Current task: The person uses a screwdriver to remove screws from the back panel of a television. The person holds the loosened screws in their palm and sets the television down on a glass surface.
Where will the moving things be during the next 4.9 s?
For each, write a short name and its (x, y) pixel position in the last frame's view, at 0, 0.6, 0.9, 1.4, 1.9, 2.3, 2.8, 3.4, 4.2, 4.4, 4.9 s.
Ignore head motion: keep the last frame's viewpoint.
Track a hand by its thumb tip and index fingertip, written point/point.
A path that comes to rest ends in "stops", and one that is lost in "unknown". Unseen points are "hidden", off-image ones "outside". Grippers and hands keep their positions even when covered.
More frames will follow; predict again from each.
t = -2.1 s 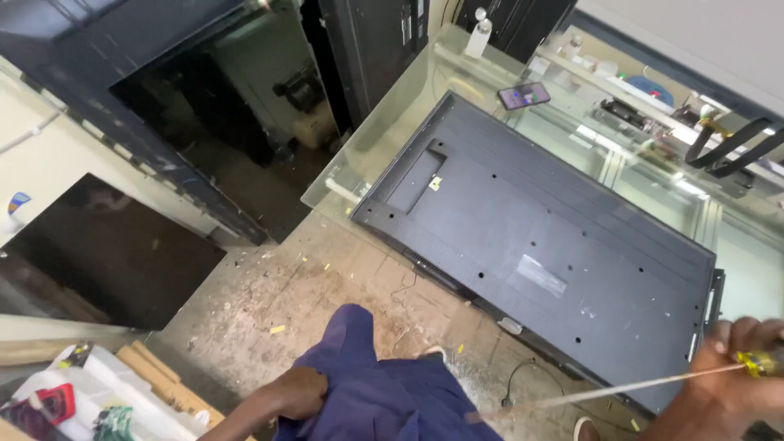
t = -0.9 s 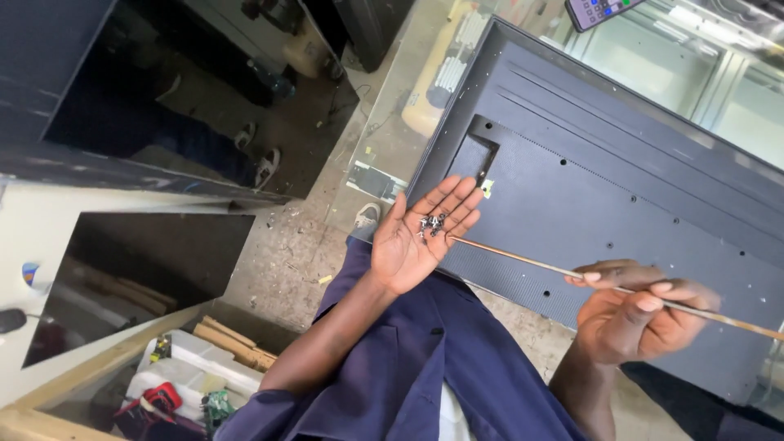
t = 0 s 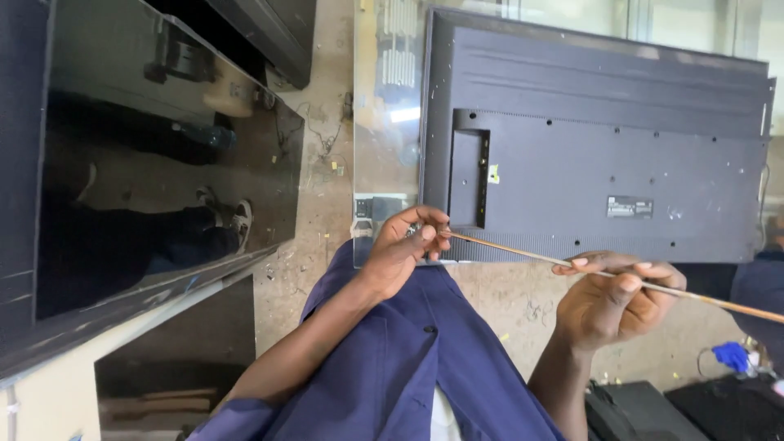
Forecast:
long screwdriver with yellow and black handle: (674, 293) (666, 303) (672, 299) (699, 308) (634, 305) (582, 303) (572, 318) (554, 308) (565, 307) (588, 307) (625, 273)
handful of small screws: (415, 229) (417, 226) (425, 230) (437, 228) (436, 226) (435, 225) (434, 224) hidden hidden hidden (442, 214)
left hand: (434, 229)/(445, 221) (447, 226)/(454, 226) (457, 231)/(463, 231) (447, 204)/(468, 226) (457, 226)/(459, 243) (450, 211)/(462, 214) (445, 214)/(456, 215) (506, 252)/(510, 255) (512, 257)/(515, 261) (506, 260)/(510, 263) (447, 193)/(465, 197)
right hand: (632, 278)/(640, 269) (629, 289)/(634, 280) (632, 281)/(632, 277) (629, 278)/(633, 282) (552, 259)/(557, 265) (528, 253)/(527, 259) (525, 257)/(535, 278) (522, 269)/(522, 255) (536, 312)/(554, 244) (765, 361)/(670, 344) (721, 319)/(643, 342)

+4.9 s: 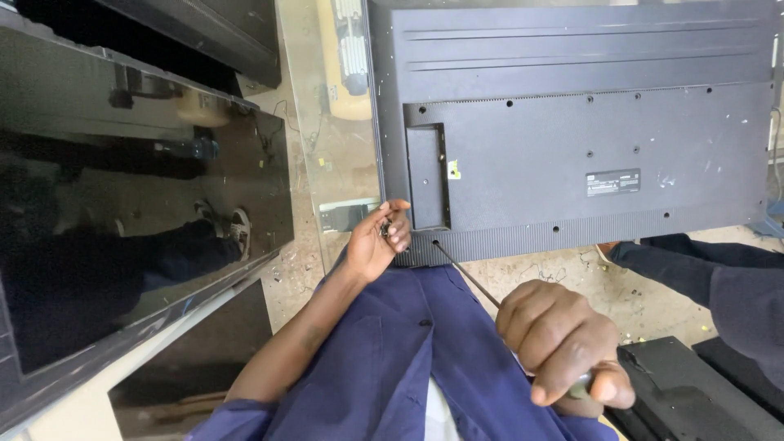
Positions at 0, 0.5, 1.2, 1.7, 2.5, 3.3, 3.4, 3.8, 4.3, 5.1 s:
long screwdriver with yellow and black handle: (514, 321) (506, 324) (521, 300) (609, 300) (620, 295) (640, 293) (642, 283) (731, 203) (753, 68) (660, 87)
left hand: (389, 205)/(407, 207) (384, 207)/(397, 213) (387, 217)/(413, 184) (402, 223)/(418, 184) (408, 227)/(421, 213) (414, 224)/(419, 218) (418, 219)/(424, 211) (463, 179)/(465, 206) (550, 144)/(526, 162) (546, 140)/(523, 161)
right hand: (599, 384)/(535, 398) (588, 402)/(529, 385) (463, 270)/(463, 266) (549, 275)/(552, 277) (573, 272)/(580, 272) (566, 264)/(572, 265) (568, 257)/(575, 255) (656, 178)/(664, 176) (644, 63)/(661, 53) (582, 63)/(592, 70)

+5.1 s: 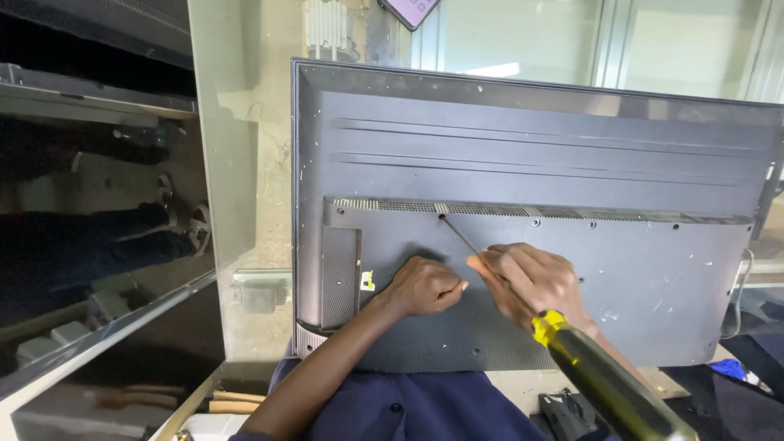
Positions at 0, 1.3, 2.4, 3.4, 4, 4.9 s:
long screwdriver with yellow and black handle: (548, 325) (521, 292) (558, 396) (544, 324) outside outside
left hand: (463, 281)/(435, 297) (463, 247)/(471, 241) (413, 283)/(422, 285) (384, 268)/(397, 265) (344, 330)/(354, 274) (333, 343)/(350, 288)
right hand: (475, 261)/(485, 271) (502, 397)/(504, 255) outside/(644, 406) (519, 315)/(543, 274) outside outside

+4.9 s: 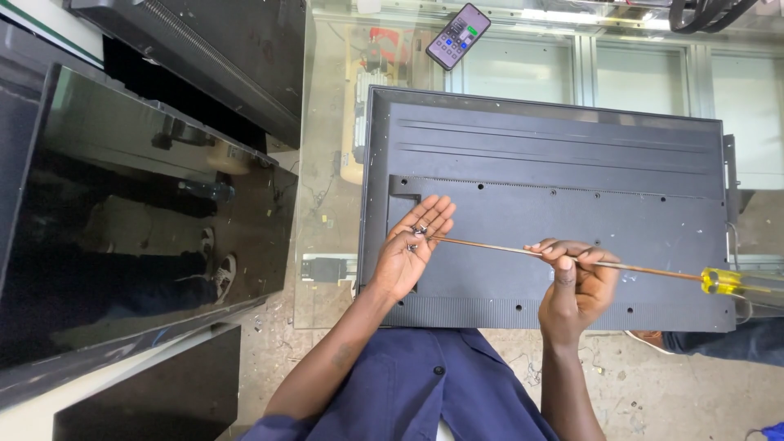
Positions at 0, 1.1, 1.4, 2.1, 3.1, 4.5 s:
long screwdriver with yellow and black handle: (637, 269) (621, 247) (607, 208) (522, 128) (477, 142) (446, 158)
handful of small screws: (416, 236) (404, 237) (397, 237) hidden hidden hidden
left hand: (423, 240)/(436, 198) (430, 236)/(429, 230) (420, 233)/(421, 227) (415, 239)/(398, 266) (408, 223)/(403, 249) (415, 167)/(418, 164)
right hand: (572, 256)/(581, 260) (565, 240)/(574, 242) (544, 213)/(552, 212) (457, 149)/(460, 146) (425, 150)/(444, 168) (416, 157)/(426, 159)

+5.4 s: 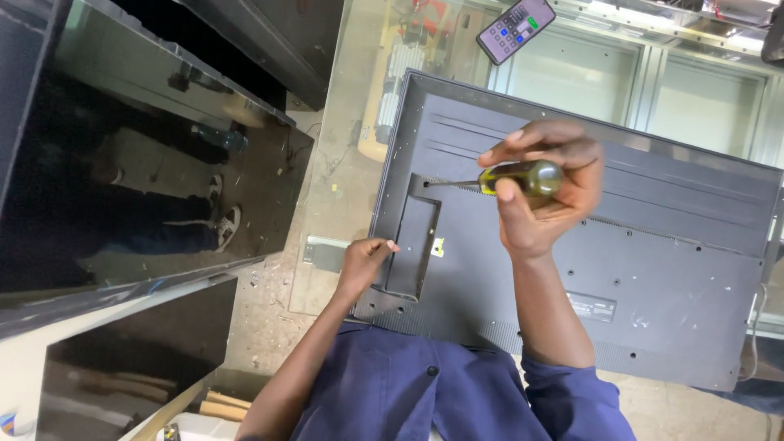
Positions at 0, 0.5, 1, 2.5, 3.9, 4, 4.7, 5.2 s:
long screwdriver with yellow and black handle: (492, 181) (497, 191) (531, 214) (575, 423) (691, 422) (750, 414) outside outside
handful of small screws: hidden hidden (361, 276) hidden (437, 296) hidden hidden hidden
left hand: (391, 242)/(400, 246) (369, 266)/(378, 271) (371, 276)/(382, 241) (372, 290)/(380, 283) (446, 271)/(459, 290) (476, 270)/(465, 295) (673, 312)/(655, 314) (680, 309)/(662, 311)
right hand: (500, 187)/(538, 162) (536, 149)/(555, 166) (480, 205)/(479, 210) (533, 389)/(546, 396) (654, 390)/(663, 395) (709, 379)/(717, 384) outside outside

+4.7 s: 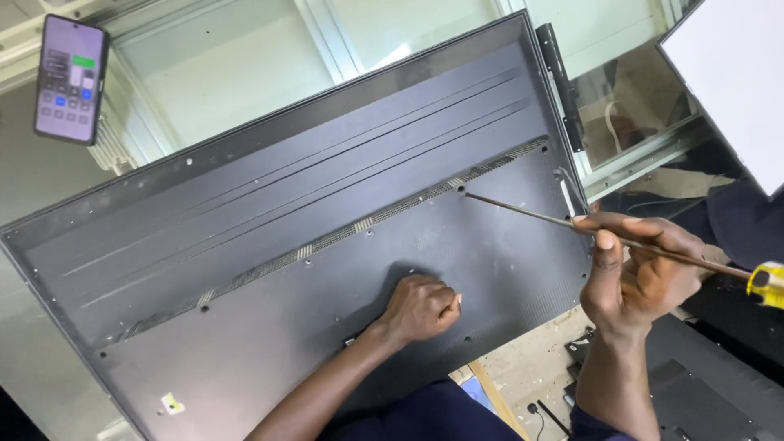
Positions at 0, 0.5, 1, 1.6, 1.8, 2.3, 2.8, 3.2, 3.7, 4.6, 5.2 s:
long screwdriver with yellow and black handle: (674, 256) (688, 237) (643, 236) (604, 260) (598, 239) (578, 197) (563, 167) (573, 221) (592, 301) (537, 183) (702, 342)
handful of small screws: hidden hidden hidden hidden hidden hidden hidden hidden hidden (411, 358) (414, 374)
left hand: (453, 295)/(433, 313) (455, 291)/(436, 308) (456, 290)/(436, 307) (454, 291)/(433, 307) (455, 291)/(434, 307) (396, 309)/(373, 335) (280, 417)/outside outside outside (384, 352)/(399, 330) (413, 376)/(407, 315)
right hand: (606, 231)/(635, 230) (603, 212)/(631, 208) (552, 202)/(567, 194) (495, 203)/(557, 232) (529, 201)/(521, 206) (518, 196)/(526, 210) (508, 178)/(531, 199) (522, 225)/(560, 184) (601, 284)/(625, 274) (515, 203)/(516, 205) (669, 338)/(695, 334)

